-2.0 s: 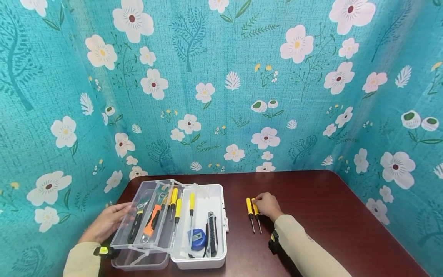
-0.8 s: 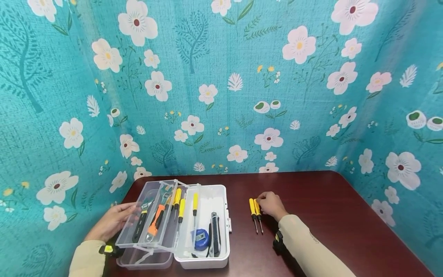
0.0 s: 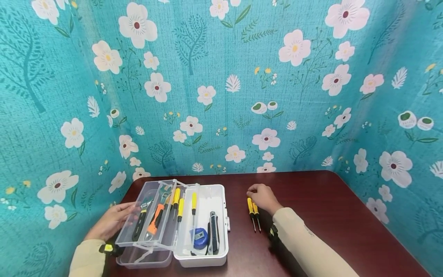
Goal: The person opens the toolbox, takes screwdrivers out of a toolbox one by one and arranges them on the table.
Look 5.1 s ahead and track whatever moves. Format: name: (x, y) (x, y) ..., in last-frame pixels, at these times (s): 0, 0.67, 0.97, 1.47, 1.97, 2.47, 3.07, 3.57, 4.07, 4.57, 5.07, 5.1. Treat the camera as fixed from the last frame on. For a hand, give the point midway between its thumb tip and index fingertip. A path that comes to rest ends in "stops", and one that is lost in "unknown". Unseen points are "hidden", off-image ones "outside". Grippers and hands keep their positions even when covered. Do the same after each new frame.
right hand: (252, 193) (239, 186) (231, 182) (221, 183) (210, 184) (201, 186) (191, 192) (185, 192) (182, 192) (178, 196) stops

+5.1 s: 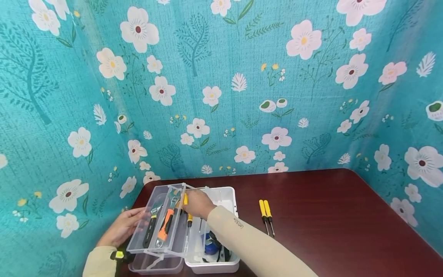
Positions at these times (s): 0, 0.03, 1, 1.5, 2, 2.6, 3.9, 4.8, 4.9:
yellow and black screwdriver: (186, 202) (185, 203) (190, 194) (192, 196) (191, 202) (193, 202) (196, 203) (202, 201) (202, 201)
right hand: (186, 202) (187, 203) (192, 194) (194, 191) (193, 190) (194, 190) (198, 190) (203, 189) (204, 188)

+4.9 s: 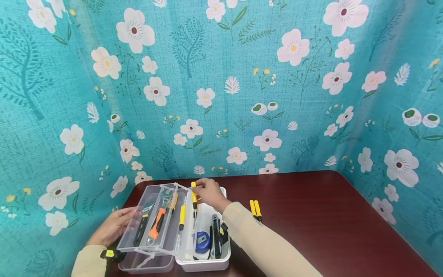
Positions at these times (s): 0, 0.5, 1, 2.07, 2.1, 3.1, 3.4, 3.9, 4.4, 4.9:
yellow and black screwdriver: (195, 200) (196, 198) (201, 198) (214, 197) (214, 197) (227, 197) (228, 197) (231, 198) (240, 198) (246, 199)
right hand: (196, 187) (198, 186) (203, 185) (216, 183) (216, 183) (229, 183) (230, 184) (234, 183) (243, 183) (249, 185)

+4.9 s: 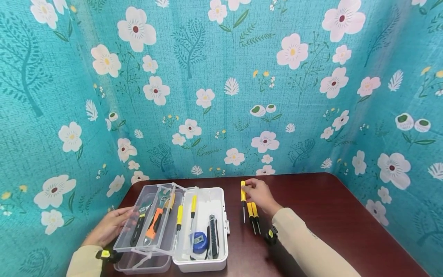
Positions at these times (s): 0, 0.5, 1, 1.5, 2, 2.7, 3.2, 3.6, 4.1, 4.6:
yellow and black screwdriver: (244, 199) (249, 199) (252, 200) (257, 203) (260, 206) (261, 210) stops
right hand: (247, 185) (252, 186) (255, 187) (260, 190) (263, 192) (263, 196) (263, 198) stops

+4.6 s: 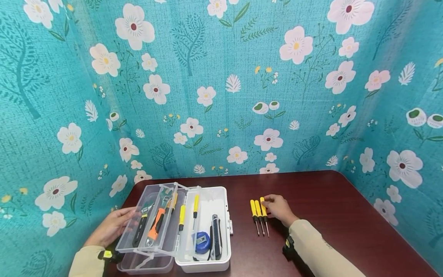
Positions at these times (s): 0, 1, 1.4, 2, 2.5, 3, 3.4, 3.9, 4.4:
right hand: (267, 201) (267, 203) (267, 203) (267, 205) (268, 205) (265, 202) (257, 200) (245, 196) (230, 194)

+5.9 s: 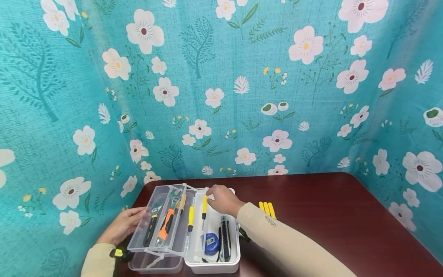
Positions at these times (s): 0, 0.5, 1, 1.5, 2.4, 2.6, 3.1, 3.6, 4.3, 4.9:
yellow and black screwdriver: (204, 213) (204, 213) (201, 214) (202, 219) (200, 226) (199, 225) (200, 222) stops
right hand: (210, 199) (207, 200) (205, 205) (200, 210) (196, 211) (194, 208) (195, 207) (195, 202) (196, 207) (197, 201)

